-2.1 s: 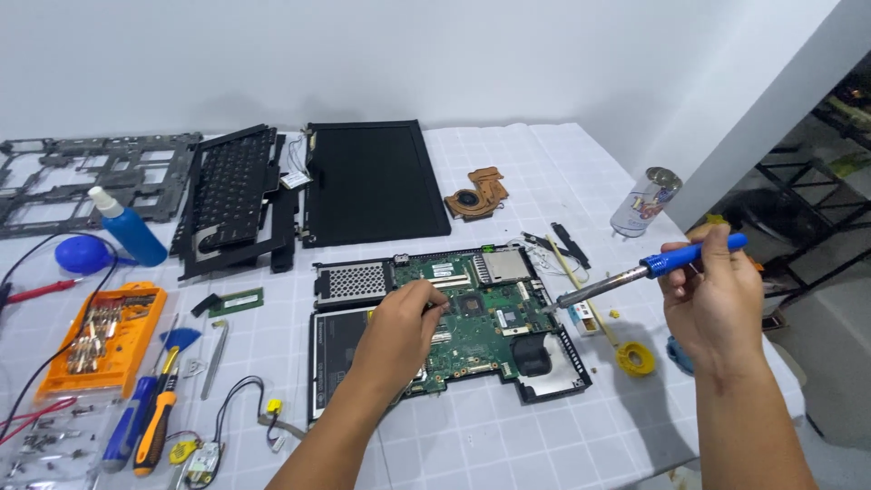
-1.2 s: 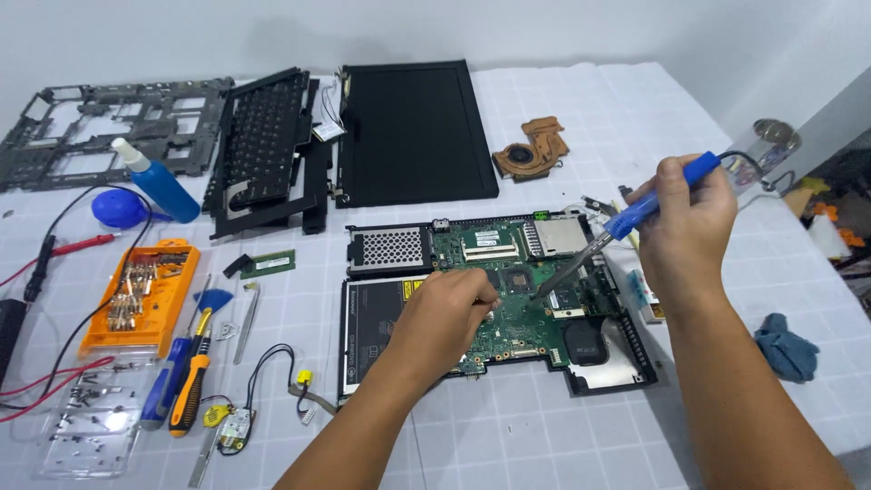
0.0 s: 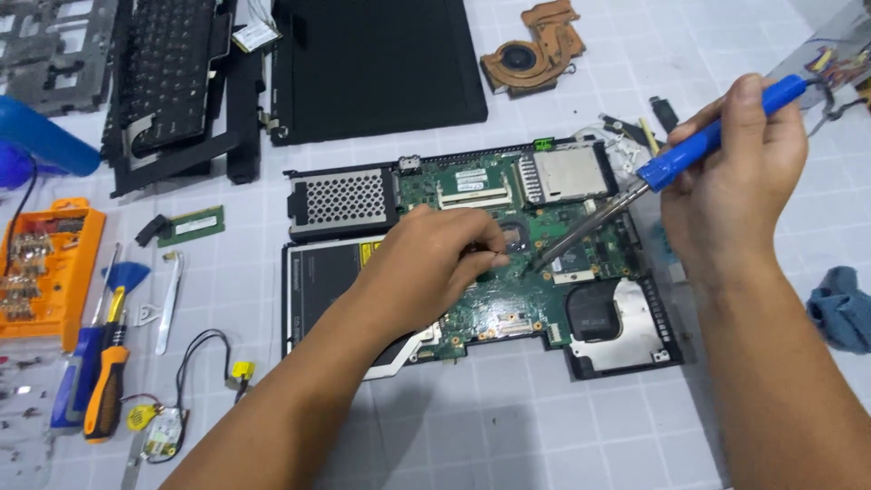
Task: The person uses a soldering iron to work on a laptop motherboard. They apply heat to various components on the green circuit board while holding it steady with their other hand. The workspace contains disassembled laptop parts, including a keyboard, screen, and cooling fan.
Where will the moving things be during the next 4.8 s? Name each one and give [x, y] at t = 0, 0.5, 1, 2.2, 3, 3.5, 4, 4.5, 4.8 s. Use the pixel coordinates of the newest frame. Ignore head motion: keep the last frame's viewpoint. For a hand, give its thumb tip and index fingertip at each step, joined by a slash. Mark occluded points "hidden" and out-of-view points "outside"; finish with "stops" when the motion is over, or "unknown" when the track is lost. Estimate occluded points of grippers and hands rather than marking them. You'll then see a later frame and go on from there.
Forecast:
blue-handled soldering iron: [656, 174] [645, 178] [647, 176] [640, 180] stops
thin solder wire: [504, 265] hidden hidden [492, 288] stops
right hand: [750, 80]/[729, 104] [735, 85]/[723, 103] [735, 81]/[721, 104] [725, 86]/[717, 103] [723, 86]/[712, 104] [720, 85]/[710, 106] [723, 88]/[715, 105] stops

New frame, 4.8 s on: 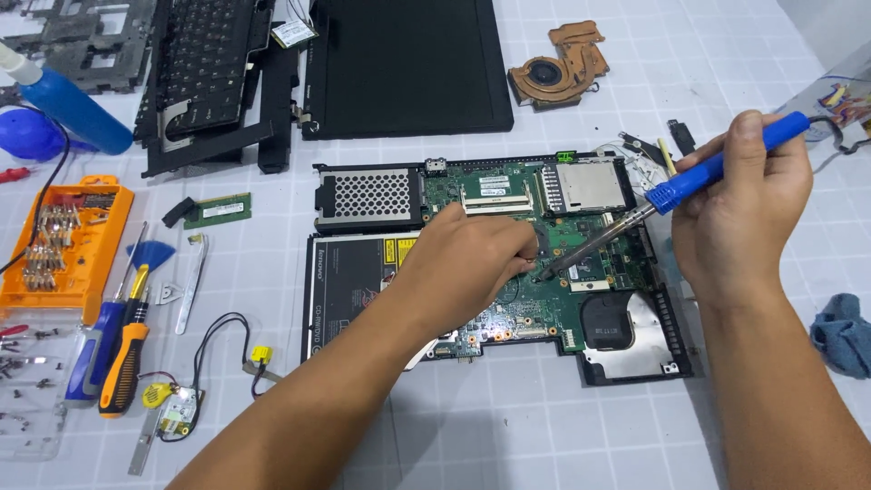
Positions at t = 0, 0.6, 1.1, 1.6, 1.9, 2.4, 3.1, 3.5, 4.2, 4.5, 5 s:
blue-handled soldering iron: [663, 197] [664, 195] [662, 196] [661, 194] [660, 196] [663, 194] [659, 193] [648, 193] [652, 192] [647, 191] [642, 192]
right hand: [750, 115]/[745, 131] [753, 113]/[740, 127] [746, 113]/[740, 131] [744, 113]/[734, 133] [741, 112]/[732, 131] [746, 110]/[739, 130] [736, 113]/[724, 131] [718, 116]/[703, 135] [723, 115]/[699, 137] [713, 116]/[692, 138] [703, 118]/[685, 137]

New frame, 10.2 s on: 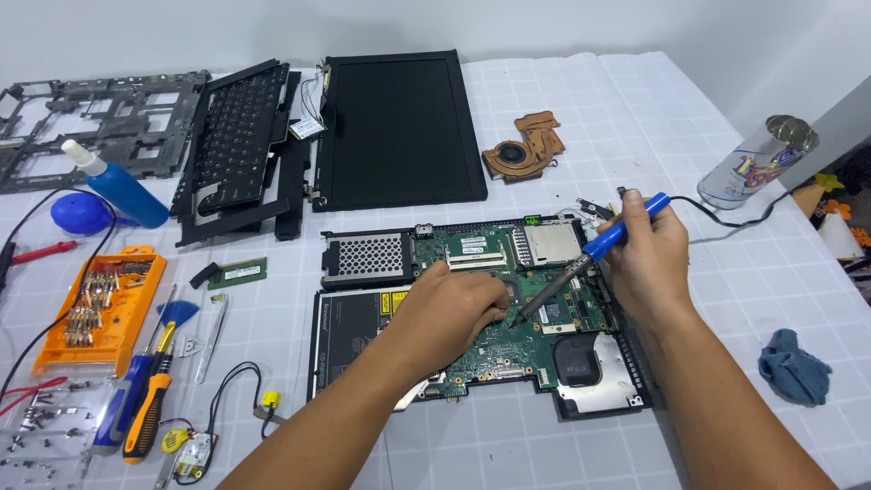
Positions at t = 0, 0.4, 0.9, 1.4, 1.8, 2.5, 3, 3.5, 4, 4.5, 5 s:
blue-handled soldering iron: [596, 248] [595, 248] [596, 248] [596, 247] [598, 247] [600, 247] [598, 248] [597, 248] [596, 249] [617, 241] [656, 231]
left hand: [499, 311]/[501, 310] [501, 311]/[503, 310] [499, 311]/[504, 309] [500, 312]/[503, 308] [502, 312]/[503, 309] [501, 312]/[504, 308] [501, 312]/[504, 308] [502, 311]/[504, 308] [499, 312]/[502, 308] [501, 300]/[496, 304] [507, 294]/[485, 310]
right hand: [632, 188]/[621, 203] [628, 190]/[619, 206] [632, 189]/[621, 203] [631, 187]/[622, 205] [634, 189]/[624, 206] [636, 188]/[626, 204] [633, 188]/[623, 204] [633, 188]/[621, 204] [632, 190]/[622, 205] [667, 186]/[651, 207] [717, 179]/[700, 197]

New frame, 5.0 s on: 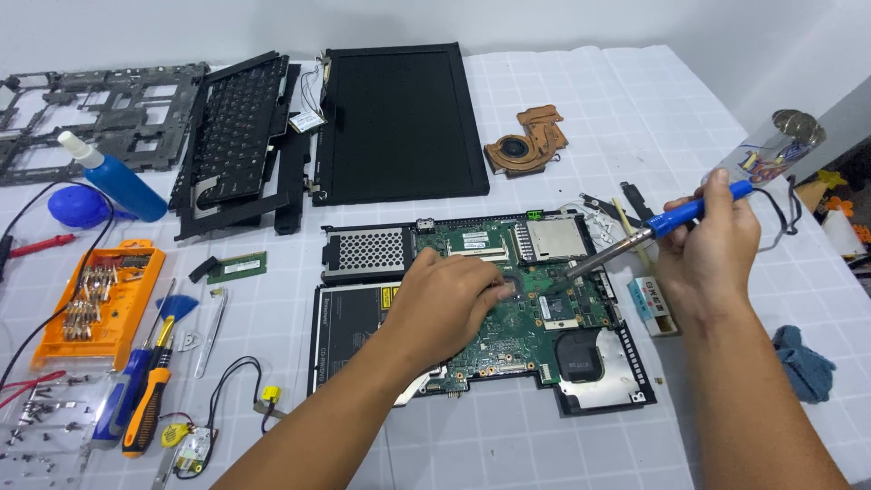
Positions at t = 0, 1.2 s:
blue-handled soldering iron: [659, 226] [687, 213]
left hand: [508, 289]/[486, 304] [467, 260]/[472, 227]
right hand: [721, 173]/[704, 191] [769, 177]/[742, 196]

